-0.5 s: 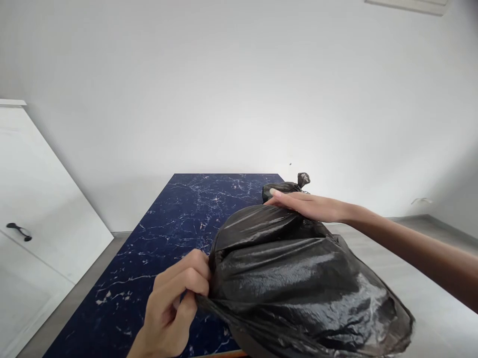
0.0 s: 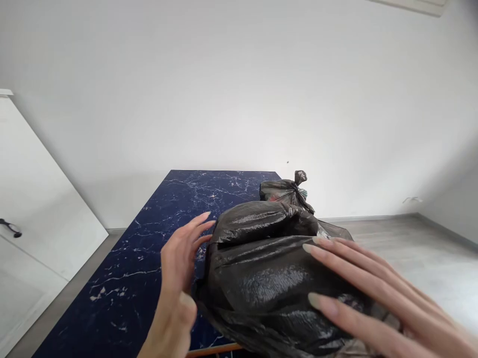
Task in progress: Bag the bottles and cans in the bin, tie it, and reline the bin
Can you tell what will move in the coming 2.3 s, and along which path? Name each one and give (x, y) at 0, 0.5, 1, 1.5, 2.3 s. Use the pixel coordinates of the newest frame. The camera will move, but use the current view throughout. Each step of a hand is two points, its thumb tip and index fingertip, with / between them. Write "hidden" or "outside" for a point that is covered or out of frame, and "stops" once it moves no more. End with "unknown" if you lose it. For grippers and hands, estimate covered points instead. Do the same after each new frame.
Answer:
black plastic bin liner: (280, 278) (275, 260) (269, 250) (267, 253) (275, 250)
small dark round bin: (263, 276) (268, 273) (264, 275) (264, 275) (270, 270)
left hand: (189, 294)/(197, 229) (257, 318)/(215, 219) (246, 302)/(225, 265) (236, 296)/(240, 309) unknown
right hand: (347, 354)/(321, 308) (291, 316)/(299, 325) (314, 309)/(301, 291) (313, 306)/(299, 308) (291, 279)/(297, 271)

